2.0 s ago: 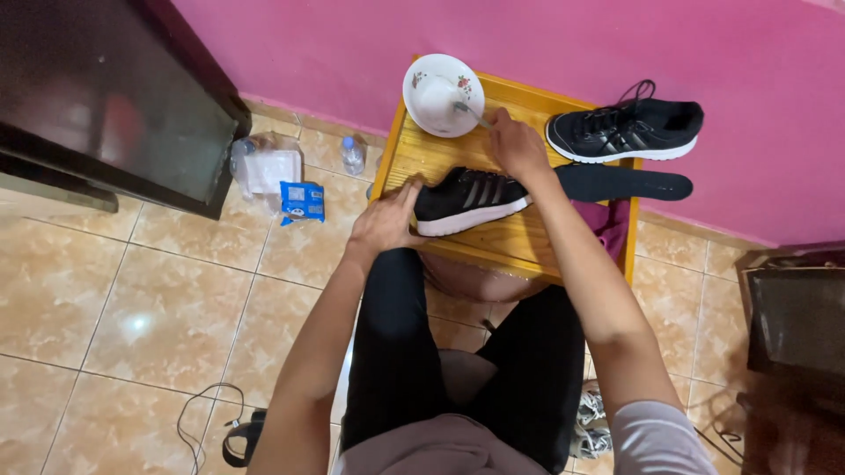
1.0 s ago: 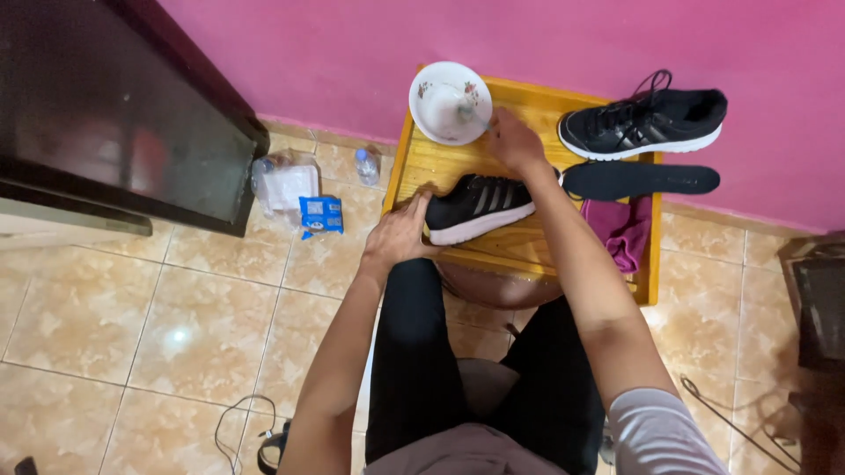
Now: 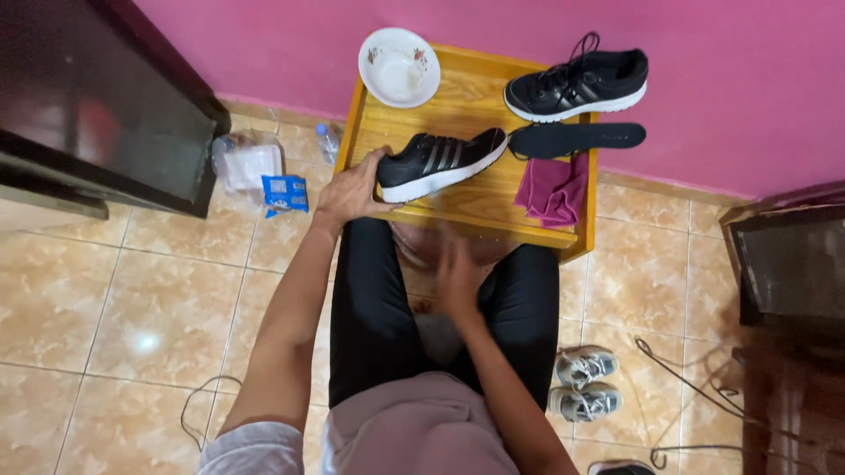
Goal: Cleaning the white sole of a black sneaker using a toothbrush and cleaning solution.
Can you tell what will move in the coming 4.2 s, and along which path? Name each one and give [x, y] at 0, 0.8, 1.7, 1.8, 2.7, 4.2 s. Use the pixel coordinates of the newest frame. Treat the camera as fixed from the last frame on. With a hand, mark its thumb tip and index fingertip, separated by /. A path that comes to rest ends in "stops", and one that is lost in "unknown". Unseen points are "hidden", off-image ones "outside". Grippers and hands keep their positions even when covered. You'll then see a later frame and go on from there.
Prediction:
toothbrush: [441, 222] [424, 214] [395, 219] [402, 218] [435, 211] [522, 158]
right hand: [449, 247]/[448, 235] [426, 247]/[425, 236] [409, 252]/[404, 230] [411, 251]/[407, 229] [451, 241]/[448, 224] [519, 187]/[517, 179]

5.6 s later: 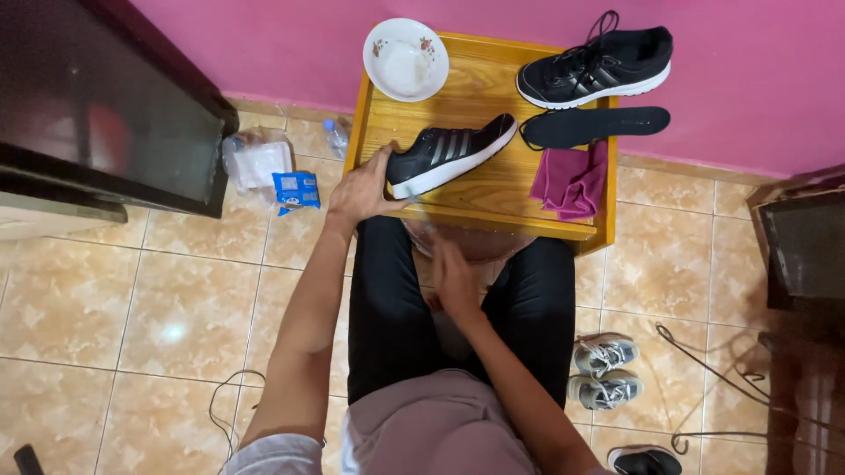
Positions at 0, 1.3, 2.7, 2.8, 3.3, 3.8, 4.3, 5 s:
toothbrush: [421, 216] [479, 191] [539, 143] [544, 143] [543, 143] [543, 152] [520, 177] [458, 200]
right hand: [443, 247]/[440, 235] [483, 223]/[484, 206] [536, 174]/[536, 159] [541, 170]/[539, 158] [545, 173]/[538, 167] [541, 179]/[543, 165] [515, 209]/[516, 201] [458, 241]/[457, 224]

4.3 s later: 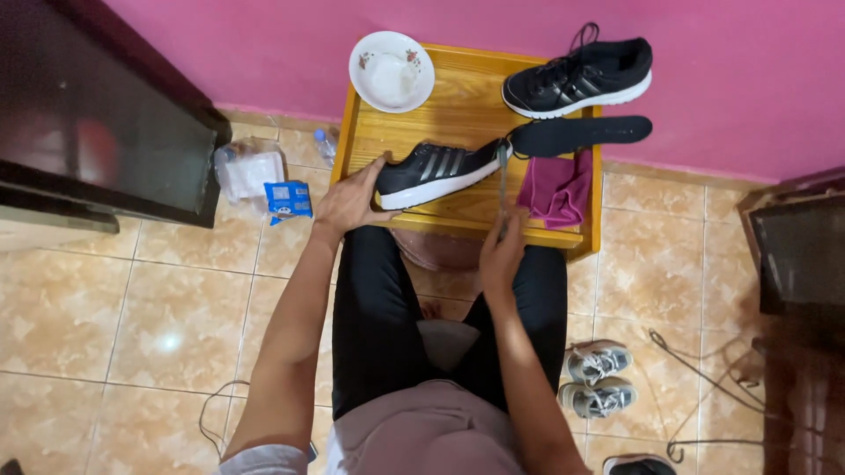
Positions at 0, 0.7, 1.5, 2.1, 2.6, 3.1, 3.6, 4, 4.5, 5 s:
toothbrush: [503, 185] [443, 207] [392, 221] [402, 218] [419, 216] [408, 215] [426, 213] [493, 186] [463, 213] [414, 215]
right hand: [499, 216]/[500, 208] [442, 248]/[442, 231] [414, 258]/[411, 244] [420, 254]/[418, 236] [426, 256]/[425, 239] [422, 252]/[419, 231] [445, 248]/[443, 229] [483, 228]/[488, 213] [462, 245]/[458, 227] [438, 245]/[433, 234]

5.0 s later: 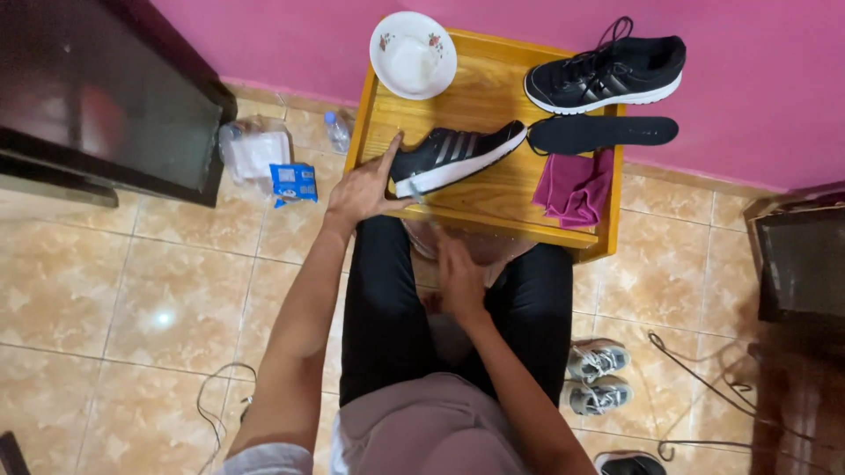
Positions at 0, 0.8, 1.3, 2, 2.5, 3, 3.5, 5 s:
toothbrush: [426, 211] [544, 172] [542, 160] [473, 203] [498, 199] [416, 220] [440, 206] [444, 209]
right hand: [449, 243]/[445, 232] [537, 206]/[539, 189] [540, 189]/[538, 174] [489, 233]/[489, 225] [488, 231]/[487, 219] [437, 248]/[434, 236] [445, 246]/[442, 230] [459, 244]/[461, 226]

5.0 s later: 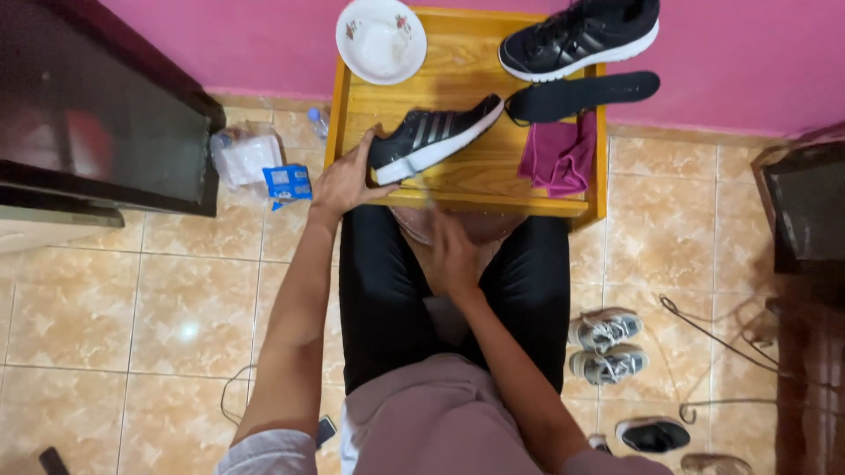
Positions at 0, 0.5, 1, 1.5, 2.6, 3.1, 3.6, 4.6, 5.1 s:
toothbrush: [421, 190] [420, 196] [419, 189] [419, 198] [457, 176] [436, 190] [499, 154] [468, 172] [410, 194]
right hand: [440, 223]/[440, 205] [434, 231]/[435, 212] [432, 232]/[431, 213] [429, 232]/[426, 209] [451, 220]/[453, 207] [456, 222]/[456, 209] [503, 186]/[502, 170] [463, 213]/[464, 202] [423, 226]/[419, 209]

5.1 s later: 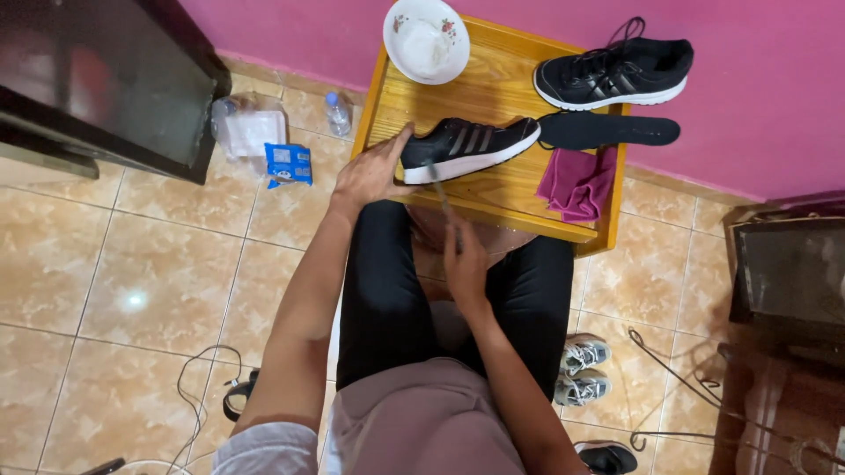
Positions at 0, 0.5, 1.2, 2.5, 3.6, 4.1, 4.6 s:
toothbrush: [442, 197] [423, 201] [547, 157] [433, 206] [445, 199] [540, 171] [557, 165]
right hand: [450, 231]/[449, 213] [441, 234]/[439, 217] [542, 187]/[541, 176] [443, 235]/[439, 219] [455, 229]/[454, 220] [526, 210]/[526, 199] [547, 198]/[545, 191]

